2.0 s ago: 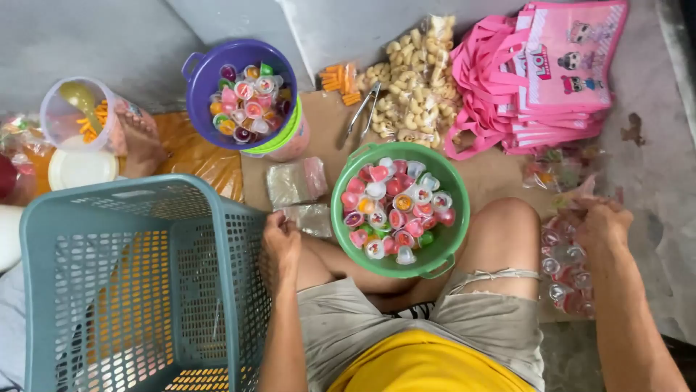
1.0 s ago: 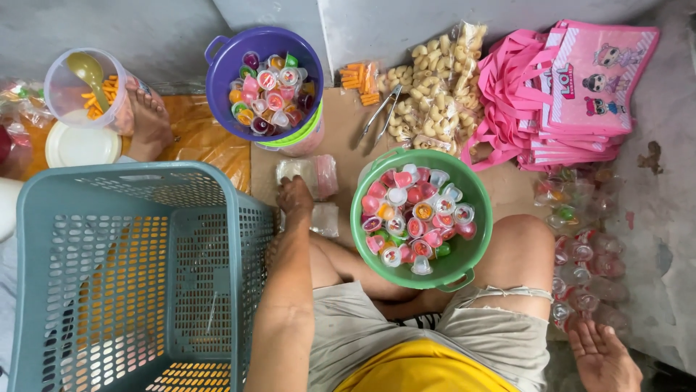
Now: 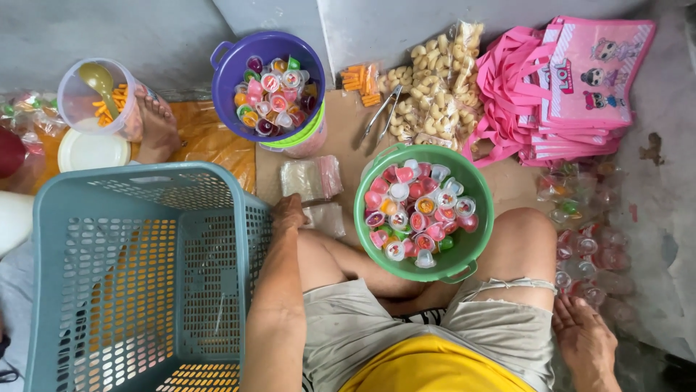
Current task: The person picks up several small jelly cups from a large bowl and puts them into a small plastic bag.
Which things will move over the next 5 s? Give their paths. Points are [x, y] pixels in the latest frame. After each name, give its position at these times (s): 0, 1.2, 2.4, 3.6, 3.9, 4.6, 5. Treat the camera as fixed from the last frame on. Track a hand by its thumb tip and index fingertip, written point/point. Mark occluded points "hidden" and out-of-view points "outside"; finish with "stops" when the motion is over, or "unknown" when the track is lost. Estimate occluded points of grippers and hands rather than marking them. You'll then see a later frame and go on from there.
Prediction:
larger clear plastic bag: hidden [323, 219] [320, 218] [352, 246] [358, 246] [359, 254] [348, 274]
pink jelly cup: hidden hidden hidden hidden hidden [396, 267] [364, 283]
left hand: [306, 222]/[299, 208] [296, 208]/[291, 211] [308, 209]/[297, 212] [371, 266]/[356, 257] [371, 257]/[361, 248] [383, 274]/[367, 259] [375, 300]/[346, 263]
right hand: [584, 306]/[578, 300] [572, 321]/[567, 316] [584, 317]/[586, 313] [458, 290]/[458, 283] [433, 243]/[423, 223] [415, 266]/[416, 268] [387, 304]/[374, 296]

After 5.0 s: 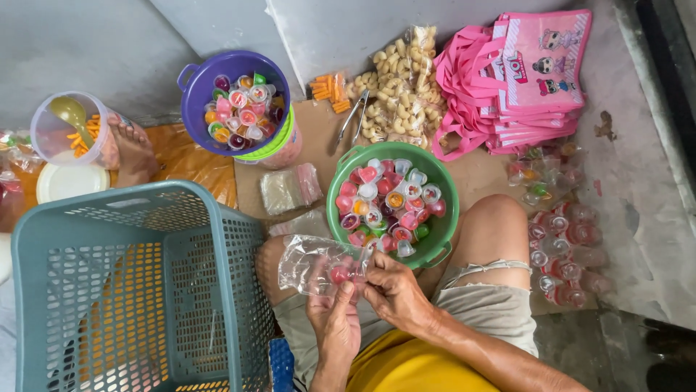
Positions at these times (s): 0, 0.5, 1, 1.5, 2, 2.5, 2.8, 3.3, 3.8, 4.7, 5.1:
larger clear plastic bag: [324, 266] [297, 261] [318, 252] [296, 262] [307, 260] [323, 256] [327, 253] [337, 248] [350, 246] [362, 250] [374, 248]
pink jelly cup: [339, 273] [312, 263] [330, 255] [314, 264] [320, 264] [332, 257] [335, 257] [340, 253] [354, 252] [359, 259] [370, 262]
purple jelly cup: [350, 222] [346, 235] [350, 250] [317, 240] [324, 241] [343, 234] [348, 232] [356, 228] [367, 227] [370, 238] [379, 239]
green jelly cup: hidden hidden hidden hidden [370, 228] [358, 249] [357, 252] [359, 252] [370, 251] [379, 257] [385, 258]
left hand: [351, 289]/[323, 258] [318, 275]/[306, 257] [328, 265]/[328, 256] [314, 268]/[306, 252] [319, 267]/[317, 246] [344, 260]/[344, 247] [351, 260]/[345, 240] [344, 262]/[342, 231] [368, 261]/[348, 226] [343, 267]/[358, 227] [355, 255]/[359, 249]
right hand: [362, 289]/[349, 282] [352, 234]/[347, 225] [364, 264]/[361, 261] [395, 220]/[388, 217] [381, 235]/[373, 230] [376, 249]/[370, 247] [370, 255]/[362, 246] [377, 255]/[372, 258] [385, 250]/[379, 217] [398, 248]/[380, 237] [393, 247]/[392, 238]

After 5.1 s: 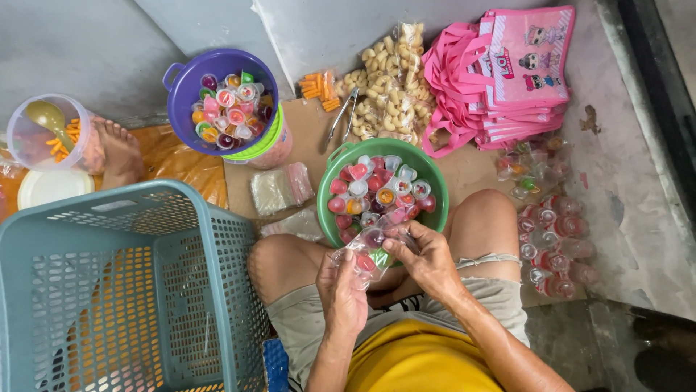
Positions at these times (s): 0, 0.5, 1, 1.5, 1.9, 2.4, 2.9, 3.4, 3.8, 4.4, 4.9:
larger clear plastic bag: [368, 248] [371, 249] [375, 260] [369, 267] [357, 267] [364, 263] [359, 256] [308, 238] [268, 192] [273, 183] [274, 188]
pink jelly cup: [364, 262] [359, 263] [359, 267] [355, 271] [347, 275] [367, 270] [367, 250] [377, 242] [389, 234] [389, 228] [385, 226]
purple jelly cup: [373, 238] [369, 242] [371, 247] [366, 252] [357, 253] [370, 250] [369, 237] [368, 225] [388, 224] hidden hidden
green jelly cup: [380, 258] [381, 255] [390, 257] [382, 267] [371, 270] [371, 266] [370, 261] [388, 252] hidden hidden hidden
left hand: [349, 256]/[353, 249] [366, 261]/[355, 237] [374, 265]/[362, 240] [372, 275]/[357, 247] [356, 277]/[342, 254] [350, 295]/[354, 251] [341, 271]/[343, 217] [284, 238]/[289, 217] [253, 198]/[224, 198] [285, 204]/[271, 194] [274, 202]/[274, 191]
right hand: [387, 247]/[386, 237] [382, 266]/[380, 243] [383, 282]/[385, 242] [395, 268]/[389, 253] [392, 254]/[379, 256] [401, 222]/[367, 234] [381, 228]/[360, 232] [381, 235]/[383, 232] [394, 233]/[401, 227] [387, 240]/[380, 222] [384, 237]/[377, 218]

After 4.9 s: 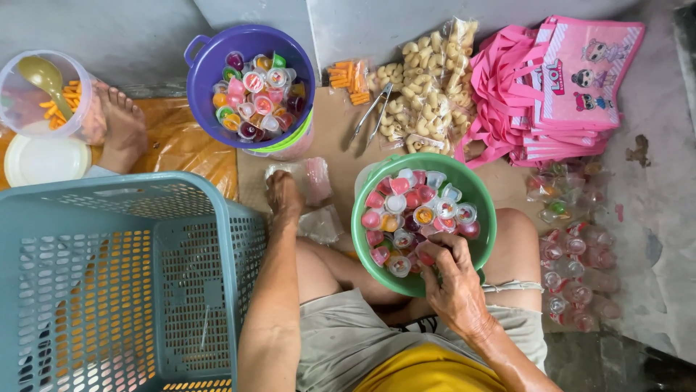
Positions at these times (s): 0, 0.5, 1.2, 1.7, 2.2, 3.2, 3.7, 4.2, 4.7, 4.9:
small clear zip bag: hidden [320, 222] [310, 210] [408, 324] [392, 303] [380, 284] [351, 286] [357, 283] [381, 285] [379, 286]
pink jelly cup: [427, 256] [423, 253] [427, 254] [451, 297] [449, 305] [412, 302] [354, 286] [360, 283] [378, 285] [376, 287]
purple jelly cup: hidden hidden hidden [423, 260] [423, 260] [423, 260] [423, 260] [422, 270] [400, 279] [397, 272]
left hand: [291, 194]/[291, 181] [314, 214]/[313, 213] [304, 210]/[303, 203] [392, 347]/[388, 350] [316, 301]/[362, 247] [400, 300]/[395, 282] [369, 301]/[352, 267] [358, 294]/[357, 264] [384, 299]/[378, 276] [386, 299]/[386, 276]
right hand: [424, 267]/[421, 247] [426, 266]/[422, 244] [420, 267]/[426, 245] [416, 323]/[407, 265] [428, 297]/[432, 296] [416, 320]/[425, 308] [450, 272]/[446, 256] [430, 269]/[425, 257] [416, 284]/[414, 279] [405, 293]/[409, 269]

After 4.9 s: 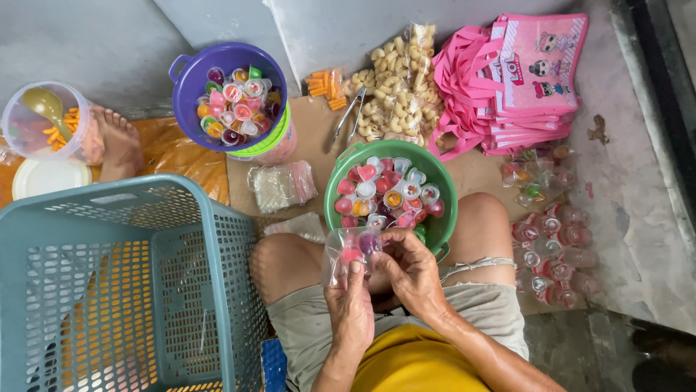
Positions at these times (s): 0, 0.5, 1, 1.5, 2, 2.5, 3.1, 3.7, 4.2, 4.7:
small clear zip bag: [353, 256] [341, 258] [331, 256] [333, 255] [355, 252] [357, 251] [371, 248] [386, 258] [385, 241] [388, 239]
pink jelly cup: [350, 257] [345, 267] [336, 262] [339, 259] [360, 258] [360, 256] [374, 258] [391, 273] [391, 260] [390, 255]
purple jelly cup: [369, 243] [350, 245] [337, 243] [339, 242] [362, 241] [363, 237] [374, 237] [386, 263] [381, 255] [379, 250]
white jelly cup: [401, 250] [401, 250] [401, 250] [393, 250] [386, 253] [381, 246] [391, 245] [399, 260] [400, 249] [398, 243]
left hand: [359, 265]/[359, 246] [363, 273]/[349, 251] [351, 269]/[336, 239] [339, 265]/[345, 259] [364, 268]/[366, 264] [382, 265]/[367, 246] [362, 275]/[367, 245] [380, 250]/[382, 261] [382, 245]/[385, 237] [380, 238]/[364, 212]
right hand: [378, 262]/[379, 239] [380, 259]/[366, 251] [409, 254]/[404, 237] [395, 263]/[395, 240] [387, 257]/[390, 245] [390, 257]/[391, 247] [405, 247]/[395, 243] [410, 242]/[414, 228] [414, 230]/[421, 216] [417, 224]/[424, 212]

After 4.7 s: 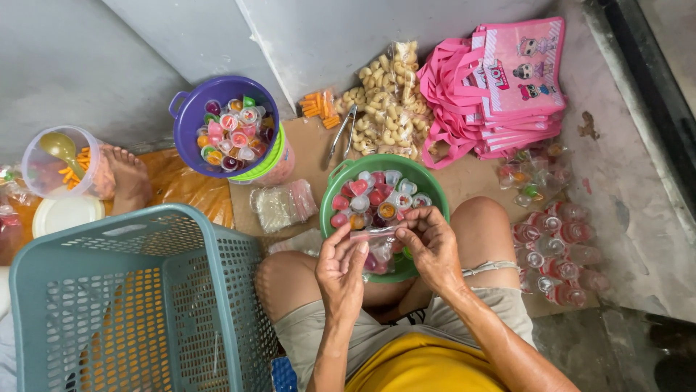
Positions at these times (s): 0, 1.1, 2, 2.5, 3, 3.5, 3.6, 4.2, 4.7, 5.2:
small clear zip bag: [376, 249] [373, 251] [375, 253] [376, 253] [521, 194] [504, 191] stops
small clear zip bag: hidden hidden hidden hidden hidden hidden hidden [306, 246] [284, 224] [332, 270]
pink jelly cup: [381, 265] [385, 262] [384, 263] [374, 263] [502, 215] [484, 193] stops
purple jelly cup: [369, 261] [374, 264] [372, 263] [367, 263] [496, 201] [490, 185] stops
white jelly cup: [383, 253] [386, 256] [386, 257] [387, 253] [520, 207] hidden hidden hidden hidden hidden
left hand: [366, 249]/[349, 225] [388, 248]/[353, 214] [361, 244]/[341, 220] [360, 248]/[357, 238] [307, 237]/[297, 221] [293, 249]/[291, 247] [297, 241]/[296, 243] [292, 237]/[290, 239] [272, 226]/[272, 224] [317, 269]/[322, 263]
right hand: [401, 233]/[408, 221] [388, 239]/[398, 217] [398, 241]/[412, 227] [397, 277]/[394, 234] [535, 210]/[550, 188] [547, 214]/[557, 210] [541, 228]/[548, 221] [544, 286]/[544, 285] [465, 237]/[472, 224] [369, 264]/[370, 247]

